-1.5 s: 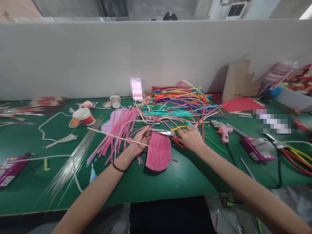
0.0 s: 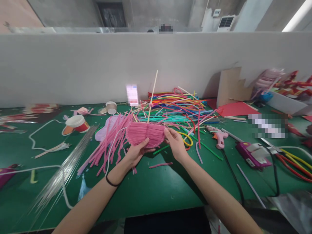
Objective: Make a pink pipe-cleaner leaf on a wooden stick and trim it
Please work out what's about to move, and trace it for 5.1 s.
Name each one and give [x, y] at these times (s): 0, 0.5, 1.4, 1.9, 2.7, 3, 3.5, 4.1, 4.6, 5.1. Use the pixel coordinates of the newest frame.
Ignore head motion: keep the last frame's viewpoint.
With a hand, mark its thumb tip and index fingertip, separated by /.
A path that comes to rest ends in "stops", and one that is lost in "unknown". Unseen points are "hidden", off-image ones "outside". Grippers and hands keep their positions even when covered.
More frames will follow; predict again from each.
pink pipe-cleaner leaf on a wooden stick: [146, 134] [145, 135] [146, 135] [147, 136] [147, 135] [146, 134] [148, 137] [149, 138] [152, 140] [152, 141]
left hand: [150, 140]/[151, 137] [149, 141]/[147, 137] [149, 141]/[147, 136] [150, 143]/[147, 136] [149, 142]/[146, 134] [148, 140]/[145, 134] [151, 144]/[149, 137] [152, 146]/[150, 138] [153, 148]/[152, 138] [154, 148]/[152, 137]
right hand: [165, 130]/[162, 131] [166, 132]/[164, 134] [165, 133]/[164, 134] [165, 136]/[166, 139] [164, 135]/[161, 138] [166, 134]/[164, 136] [163, 135]/[162, 136] [161, 136]/[162, 139] [162, 134]/[162, 134] [162, 134]/[160, 132]

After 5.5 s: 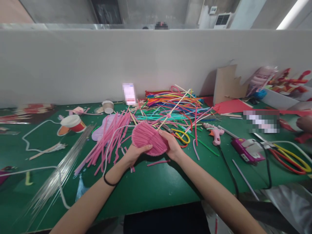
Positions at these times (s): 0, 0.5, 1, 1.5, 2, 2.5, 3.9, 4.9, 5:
pink pipe-cleaner leaf on a wooden stick: [150, 139] [141, 130] [146, 139] [150, 133] [151, 131] [151, 131] [154, 128] [152, 139] [152, 139]
left hand: [152, 146]/[150, 135] [140, 133]/[140, 129] [146, 138]/[149, 135] [151, 142]/[143, 127] [150, 141]/[142, 126] [149, 140]/[143, 126] [143, 133]/[153, 136] [145, 137]/[147, 135] [146, 138]/[148, 135]
right hand: [160, 132]/[157, 131] [163, 135]/[159, 128] [154, 142]/[156, 144] [153, 140]/[153, 143] [153, 142]/[154, 143] [152, 148]/[151, 148] [149, 149]/[146, 153] [166, 127]/[160, 131] [164, 130]/[159, 132]

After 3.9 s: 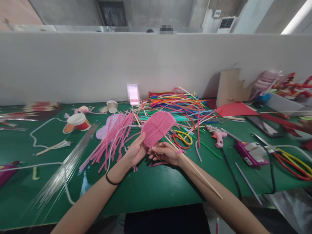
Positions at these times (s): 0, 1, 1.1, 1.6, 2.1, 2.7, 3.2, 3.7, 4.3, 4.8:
pink pipe-cleaner leaf on a wooden stick: [158, 129] [155, 139] [155, 139] [155, 143] [154, 142] [155, 142] [155, 143] [155, 142] [155, 143] [161, 138]
left hand: [147, 132]/[157, 136] [149, 137]/[150, 135] [149, 138]/[151, 136] [151, 141]/[152, 137] [152, 140]/[152, 137] [151, 140]/[153, 137] [149, 135]/[152, 136] [148, 134]/[152, 136] [148, 133]/[152, 137] [146, 135]/[143, 143]
right hand: [153, 149]/[150, 152] [170, 128]/[163, 132] [167, 130]/[162, 132] [161, 138]/[158, 136] [160, 138]/[158, 137] [161, 136]/[159, 136] [162, 134]/[160, 136] [163, 133]/[160, 135] [164, 132]/[162, 136] [171, 129]/[169, 132]

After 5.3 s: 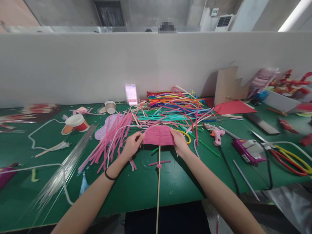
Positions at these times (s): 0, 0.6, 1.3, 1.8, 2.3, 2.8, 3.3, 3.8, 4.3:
pink pipe-cleaner leaf on a wooden stick: [159, 136] [159, 136] [160, 134] [172, 130] [177, 151] [169, 150] [157, 135] [155, 137] [155, 137]
left hand: [145, 135]/[142, 142] [145, 136]/[143, 142] [146, 135]/[143, 143] [138, 129]/[147, 132] [157, 151]/[161, 149] [156, 143]/[156, 145] [148, 136]/[148, 134] [152, 141]/[152, 137] [153, 144]/[154, 137]
right hand: [169, 128]/[167, 131] [171, 127]/[167, 131] [171, 127]/[168, 130] [177, 131]/[176, 125] [172, 132]/[171, 133] [165, 129]/[161, 132] [162, 132]/[159, 132] [160, 134]/[157, 135] [160, 134]/[156, 134]

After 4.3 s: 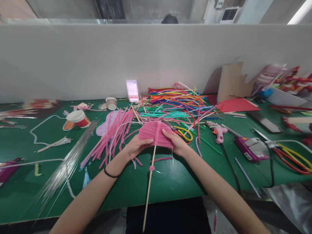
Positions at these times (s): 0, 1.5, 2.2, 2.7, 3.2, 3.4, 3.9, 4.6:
pink pipe-cleaner leaf on a wooden stick: [156, 134] [154, 134] [153, 134] [153, 135] [152, 134] [152, 134] [155, 127] [149, 127]
left hand: [155, 141]/[156, 133] [145, 129]/[148, 128] [148, 132]/[149, 129] [147, 131]/[149, 129] [147, 130]/[149, 129] [145, 129]/[147, 129] [138, 125]/[150, 125] [143, 129]/[145, 127]
right hand: [162, 131]/[158, 131] [168, 125]/[159, 129] [166, 127]/[161, 130] [165, 128]/[161, 132] [165, 128]/[161, 131] [166, 127]/[161, 131] [176, 120]/[164, 122] [163, 130]/[163, 129]

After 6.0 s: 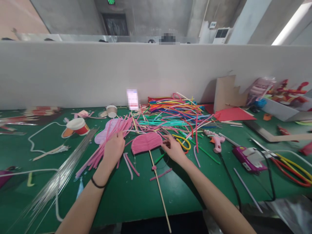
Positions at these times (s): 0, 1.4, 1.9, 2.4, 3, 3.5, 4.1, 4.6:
pink pipe-cleaner leaf on a wooden stick: [147, 143] [157, 137] stops
single pink pipe cleaner: hidden [144, 149] [147, 148] [151, 150] [153, 151] [152, 149] stops
right hand: [162, 145]/[162, 137] [169, 138]/[169, 131] [157, 150]/[157, 142] [154, 151]/[154, 149] [155, 152]/[153, 151] [156, 149]/[152, 149] [161, 144]/[160, 137] [153, 152]/[152, 150]

